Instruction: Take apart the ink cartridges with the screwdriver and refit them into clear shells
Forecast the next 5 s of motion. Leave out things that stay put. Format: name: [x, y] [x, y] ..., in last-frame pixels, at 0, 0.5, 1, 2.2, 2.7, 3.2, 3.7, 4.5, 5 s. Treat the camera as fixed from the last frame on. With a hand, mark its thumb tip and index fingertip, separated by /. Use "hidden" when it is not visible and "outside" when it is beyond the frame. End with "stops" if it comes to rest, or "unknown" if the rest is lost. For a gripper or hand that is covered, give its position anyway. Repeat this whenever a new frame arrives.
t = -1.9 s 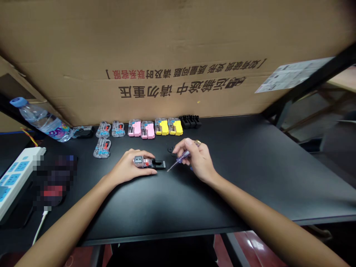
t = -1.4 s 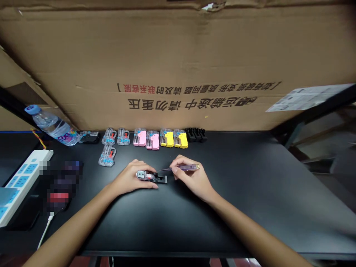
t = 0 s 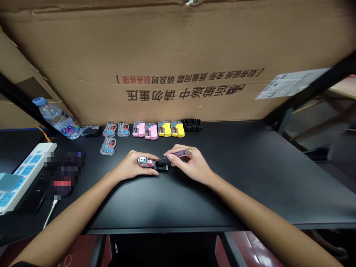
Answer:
purple-handled screwdriver: [178, 154] [180, 149] [184, 146] [174, 157] [171, 160] [175, 153] [184, 147] [171, 161] [172, 161]
clear cartridge body with black cap: [146, 162] [146, 161] [147, 161] [146, 161] [148, 161] [143, 153] [136, 144] [153, 154] [153, 153]
black cartridge cover: [162, 167] [162, 166] [161, 166] [157, 153] [157, 153] [152, 147] [152, 146] [160, 161] [160, 160]
left hand: [158, 174]/[159, 160] [158, 174]/[159, 158] [157, 172]/[160, 155] [154, 162]/[156, 154] [154, 161]/[156, 154] [151, 155]/[151, 146] [149, 148]/[140, 140] [155, 162]/[156, 148] [152, 161]/[152, 147]
right hand: [167, 154]/[163, 157] [170, 149]/[169, 154] [172, 145]/[172, 152] [166, 158]/[161, 157] [162, 161]/[159, 158] [166, 153]/[162, 154] [175, 144]/[176, 151] [166, 160]/[162, 162] [165, 160]/[161, 162]

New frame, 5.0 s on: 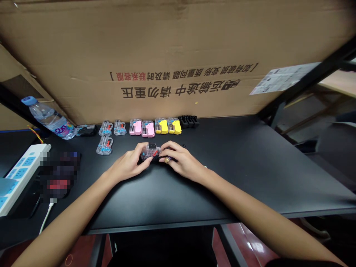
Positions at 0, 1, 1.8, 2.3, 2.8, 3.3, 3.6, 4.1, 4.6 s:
purple-handled screwdriver: [169, 159] [177, 165] [175, 159] [174, 161] [171, 162] [173, 164] [177, 164] [179, 168] [180, 159]
clear cartridge body with black cap: [150, 151] [153, 161] [151, 155] [148, 151] [150, 153] [151, 155] [154, 164] [157, 166] [144, 151]
left hand: [150, 160]/[149, 145] [150, 163]/[154, 157] [149, 158]/[150, 149] [148, 157]/[145, 145] [148, 159]/[148, 148] [148, 159]/[149, 151] [150, 166]/[155, 158] [150, 164]/[156, 161] [145, 156]/[144, 145]
right hand: [162, 158]/[158, 160] [164, 158]/[158, 155] [165, 154]/[159, 151] [165, 156]/[158, 155] [166, 156]/[158, 156] [164, 160]/[159, 158] [164, 159]/[158, 152] [165, 159]/[160, 154] [167, 154]/[161, 151]

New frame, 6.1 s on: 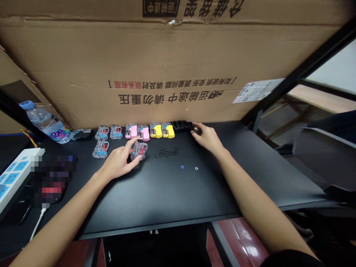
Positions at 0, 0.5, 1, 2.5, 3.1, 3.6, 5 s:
purple-handled screwdriver: [196, 130] [186, 135] [184, 140] [174, 149] [168, 164] [165, 165] [171, 154]
clear cartridge body with black cap: [139, 151] [134, 153] [128, 151] hidden [117, 146] stops
clear cartridge body with pink cap: [129, 131] [129, 131] [129, 131] [133, 153] [142, 158] [140, 159] [139, 163]
pink cartridge cover: [134, 132] [134, 132] [134, 132] [139, 151] [156, 158] [153, 164] [154, 166]
left hand: [140, 156]/[138, 137] [135, 154]/[133, 140] [136, 155]/[135, 157] [138, 158]/[138, 145] [141, 158]/[144, 157] [146, 168]/[144, 153] [150, 174]/[150, 163]
right hand: [193, 132]/[191, 124] [182, 134]/[178, 131] [177, 138]/[172, 137] [166, 149]/[161, 147] [157, 162]/[154, 157] [155, 168]/[156, 164] [164, 147]/[159, 157]

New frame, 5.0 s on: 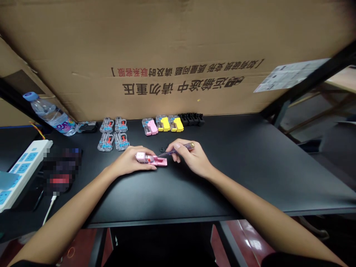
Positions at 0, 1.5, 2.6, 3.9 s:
purple-handled screwdriver: [179, 149] [179, 144] [178, 155] [173, 161]
right hand: [172, 142]/[166, 152] [172, 141]/[170, 148] [168, 154]/[162, 158] [166, 164]/[158, 160]

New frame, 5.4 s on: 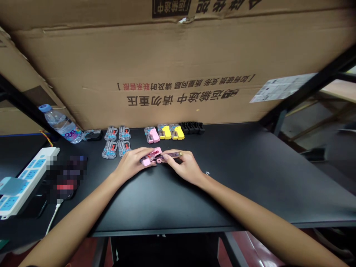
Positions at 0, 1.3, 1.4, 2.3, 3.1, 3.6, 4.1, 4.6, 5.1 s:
purple-handled screwdriver: [173, 155] [183, 145] [183, 145] [188, 143] [171, 162] [172, 166] [176, 167] [178, 166] [211, 132]
clear cartridge body with pink cap: [148, 160] [141, 154] [142, 153] [143, 153] [153, 158] [153, 161] [158, 166] [158, 168] [147, 153]
pink cartridge cover: [156, 152] [153, 150] [153, 150] [155, 153] [163, 159] [162, 161] [166, 163] [165, 160] [201, 136]
left hand: [156, 164]/[156, 150] [148, 154]/[147, 151] [148, 155]/[146, 150] [146, 159]/[144, 147] [153, 162]/[154, 147] [150, 163]/[152, 158] [154, 170]/[156, 161] [155, 170]/[156, 162] [147, 156]/[149, 143]
right hand: [164, 155]/[160, 157] [177, 144]/[175, 150] [175, 146]/[172, 151] [183, 142]/[181, 148] [168, 160]/[160, 159] [164, 165]/[161, 163] [167, 162]/[161, 161] [168, 160]/[163, 158] [205, 132]/[206, 133]

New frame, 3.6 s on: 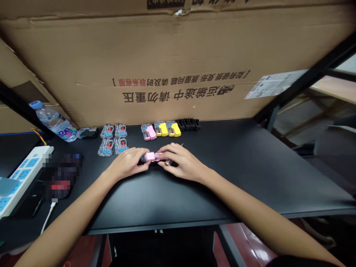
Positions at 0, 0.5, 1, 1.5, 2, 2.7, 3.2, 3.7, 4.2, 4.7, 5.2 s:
purple-handled screwdriver: [169, 162] [172, 163] [174, 162] [207, 129] [217, 130] [211, 127] [212, 127] [207, 128] [196, 134] [181, 148] [165, 164]
clear cartridge body with pink cap: [150, 157] [154, 163] [154, 165] [143, 150] [144, 150] [143, 151] [137, 148] [139, 148] [133, 131] stops
pink cartridge cover: [159, 157] [162, 159] [161, 156] [197, 132] [208, 138] [199, 136] stops
pink and clear cartridge: [149, 132] [149, 132] [149, 132] [149, 132] [149, 132] [149, 132] [149, 132] [149, 132] [149, 133] [148, 152] [151, 159]
left hand: [147, 160]/[149, 155] [151, 167]/[152, 158] [151, 167]/[153, 159] [144, 153]/[145, 140] [144, 153]/[147, 137] [146, 155]/[150, 141] [143, 154]/[141, 138] [143, 153]/[144, 149] [150, 152]/[150, 138] [151, 163]/[149, 149] [150, 160]/[151, 155]
right hand: [161, 162]/[158, 160] [163, 159]/[158, 158] [165, 156]/[160, 155] [201, 129]/[202, 130] [207, 133]/[211, 133] [206, 127]/[207, 127] [206, 127]/[205, 126] [200, 128]/[199, 128] [191, 135]/[188, 135] [173, 147]/[169, 149] [158, 163]/[154, 157]

